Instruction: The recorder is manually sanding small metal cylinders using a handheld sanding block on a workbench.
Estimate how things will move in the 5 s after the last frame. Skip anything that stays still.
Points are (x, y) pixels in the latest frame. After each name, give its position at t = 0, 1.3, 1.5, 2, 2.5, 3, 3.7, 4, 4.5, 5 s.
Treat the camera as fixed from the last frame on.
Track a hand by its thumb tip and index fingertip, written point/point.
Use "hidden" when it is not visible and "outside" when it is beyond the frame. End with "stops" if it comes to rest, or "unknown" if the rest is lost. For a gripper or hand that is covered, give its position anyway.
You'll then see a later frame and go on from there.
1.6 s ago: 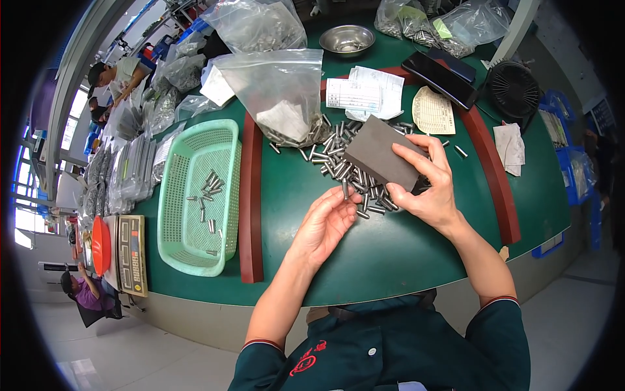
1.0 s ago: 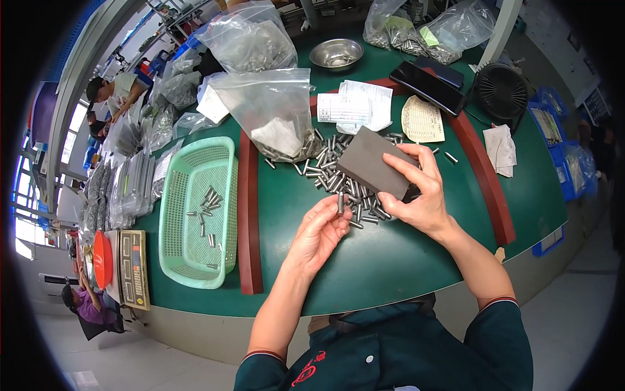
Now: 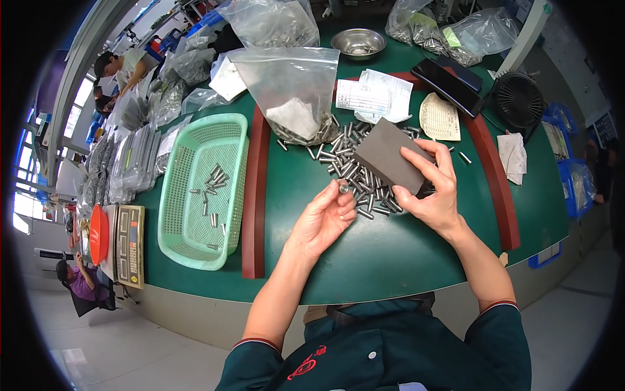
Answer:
dark gray sanding block: (394, 156) (376, 188) (391, 164) (396, 161) (366, 201) (383, 170) (368, 206) (365, 212) (379, 200) (397, 163)
left hand: (330, 179)/(340, 187) (328, 183)/(337, 181) (324, 188)/(336, 180) (321, 187)/(331, 183) (326, 187)/(330, 180) (323, 187)/(325, 181) (327, 191)/(327, 184) (326, 191)/(324, 184) (337, 199)/(329, 194) (334, 200)/(325, 194)
right hand: (396, 190)/(402, 152) (385, 221)/(381, 184) (390, 209)/(389, 171) (393, 204)/(394, 164) (383, 222)/(379, 182) (395, 207)/(397, 166) (389, 225)/(379, 185) (388, 233)/(377, 189) (401, 224)/(388, 182) (406, 203)/(404, 163)

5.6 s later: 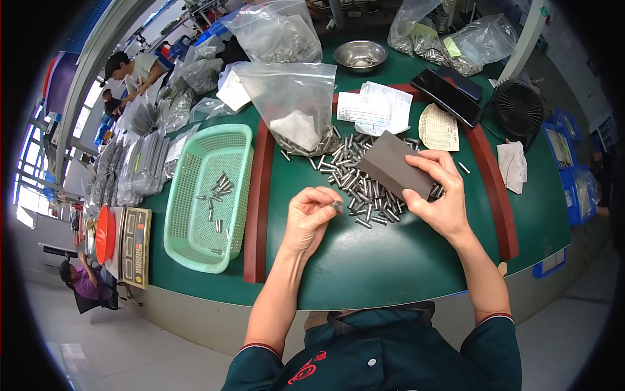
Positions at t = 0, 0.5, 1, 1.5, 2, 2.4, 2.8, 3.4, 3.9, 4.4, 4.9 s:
dark gray sanding block: (397, 167) (368, 200) (395, 167) (396, 170) (389, 171) (359, 212) (356, 213) (384, 172) (349, 230) (396, 159) (375, 191)
small metal cylinder: (337, 205) (342, 206) (347, 206) (342, 206) (333, 204) (338, 207) (343, 210) (350, 214) stops
left hand: (332, 211)/(325, 202) (335, 209)/(331, 200) (342, 213)/(334, 208) (338, 210)/(329, 209) (329, 209)/(322, 202) (334, 205)/(342, 196) (337, 218)/(349, 211) (342, 212)/(347, 210) (344, 205)/(350, 198) (342, 218)/(348, 218) (340, 212)/(346, 206)
right hand: (405, 196)/(408, 163) (379, 238)/(375, 199) (389, 209)/(391, 172) (390, 207)/(393, 172) (394, 202)/(398, 166) (371, 248)/(365, 212) (376, 230)/(375, 195) (389, 206)/(393, 167) (372, 239)/(366, 205) (400, 192)/(406, 155) (385, 220)/(386, 183)

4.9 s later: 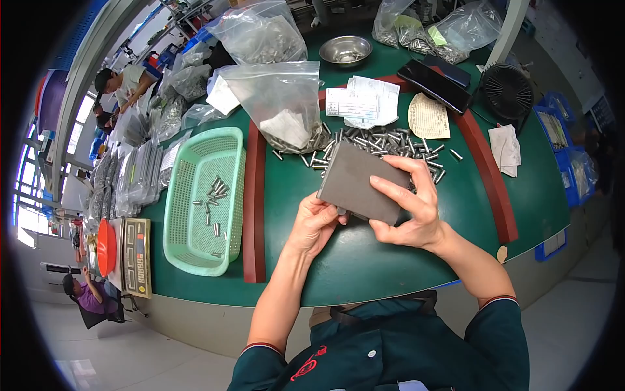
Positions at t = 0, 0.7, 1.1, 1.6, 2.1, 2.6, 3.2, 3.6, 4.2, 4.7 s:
dark gray sanding block: (364, 184) (351, 191) (373, 157) (378, 155) (371, 159) (348, 193) (355, 187) (336, 221) (345, 210) (357, 185)
left hand: (331, 207)/(337, 200) (332, 204)/(334, 194) (336, 204)/(336, 194) (336, 214)/(335, 201) (325, 206)/(328, 195) (326, 199)/(337, 195) (329, 206)/(339, 206) (333, 216)/(337, 208) (325, 197)/(330, 188) (316, 195)/(321, 190)
right hand: (378, 212)/(374, 175) (368, 220)/(364, 183) (378, 198)/(379, 159) (385, 185)/(390, 148) (379, 193)/(384, 152) (360, 225)/(354, 189) (367, 218)/(366, 182) (361, 225)/(356, 191) (367, 226)/(361, 190) (378, 204)/(375, 169)

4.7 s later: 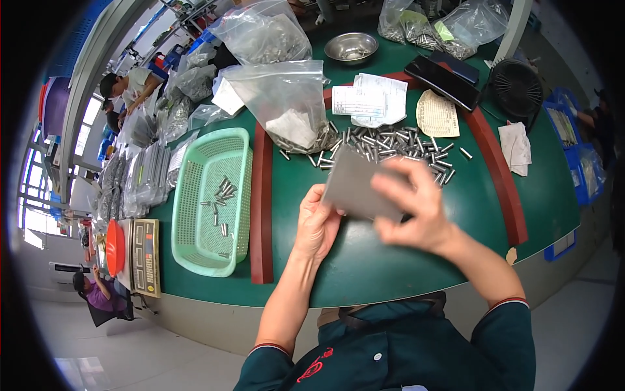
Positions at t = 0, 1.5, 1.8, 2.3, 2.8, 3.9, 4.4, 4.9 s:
dark gray sanding block: (365, 186) (374, 188) (372, 206) (367, 195) (381, 158) (389, 150) (348, 222) (363, 187)
small metal cylinder: (340, 210) hidden hidden hidden (344, 210) (354, 212) (354, 217) (353, 222)
left hand: (324, 196)/(329, 190) (334, 202)/(312, 174) (337, 204)/(309, 177) (334, 201)/(331, 194) (337, 208)/(336, 202) (339, 209)/(350, 209) (344, 219)/(352, 205) (340, 213)/(350, 219)
right hand: (387, 205)/(384, 169) (399, 205)/(394, 166) (400, 219)/(386, 179) (383, 232)/(375, 193) (393, 193)/(394, 156) (398, 183)/(402, 144) (367, 245)/(357, 213) (384, 211)/(380, 175)

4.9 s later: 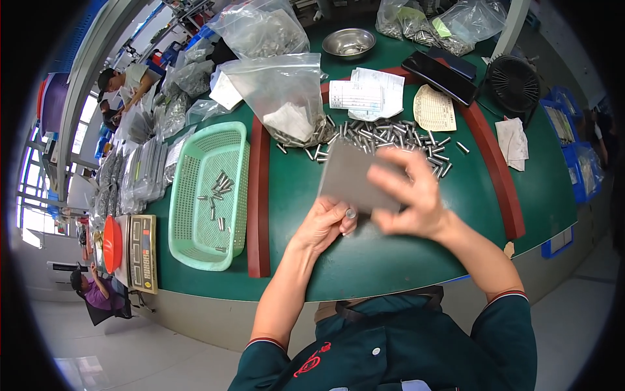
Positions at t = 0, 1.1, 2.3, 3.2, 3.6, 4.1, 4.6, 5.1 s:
dark gray sanding block: (361, 179) (413, 127) (437, 122) (459, 97) (456, 97) (438, 100) (444, 104) (443, 131)
small metal cylinder: (351, 214) (333, 184) hidden hidden hidden hidden hidden hidden
small metal cylinder: (213, 214) (213, 214) (213, 214) (213, 214) (213, 214) (213, 214) (215, 216) (254, 216)
left hand: (338, 205)/(348, 211) (323, 192)/(323, 181) (246, 259)/(231, 253) (276, 283)/(266, 282) (279, 291)/(269, 287) (202, 242)/(191, 239) (219, 225)/(211, 224) (243, 222)/(240, 218)
right hand: (381, 203)/(378, 167) (419, 163)/(426, 123) (442, 157)/(446, 119) (462, 125)/(472, 99) (457, 123)/(466, 97) (433, 137)/(458, 100) (439, 139)/(465, 101) (442, 174)/(457, 129)

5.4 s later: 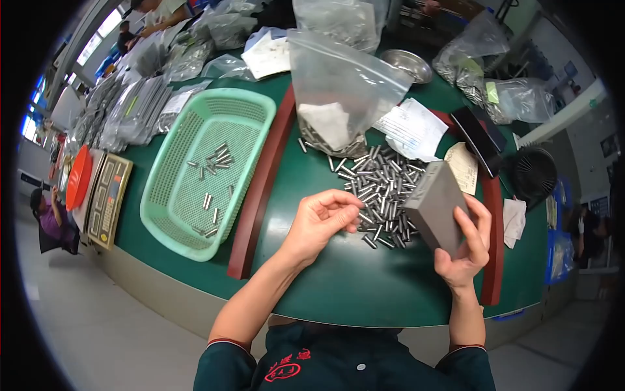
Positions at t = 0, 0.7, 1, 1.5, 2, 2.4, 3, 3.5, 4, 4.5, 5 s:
dark gray sanding block: (436, 207) (401, 226) (405, 226) (399, 230) (396, 230) (394, 230) (387, 233) (380, 251) (393, 234) (429, 204) (425, 207)
small metal cylinder: (359, 207) (350, 204) (349, 209) (347, 207) (350, 213) (351, 212) (355, 218) (355, 221) (356, 224) (356, 226) (349, 217)
left hand: (351, 211)/(355, 206) (331, 199)/(340, 199) (330, 200)/(339, 201) (328, 198)/(341, 200) (330, 202)/(345, 206) (333, 202)/(341, 208) (343, 214)/(349, 219) (345, 217)/(349, 224) (345, 220)/(348, 226) (340, 217)/(348, 222) (332, 202)/(346, 210)
right hand: (429, 249)/(450, 209) (402, 262)/(411, 226) (406, 261)/(416, 226) (402, 264)/(410, 229) unknown

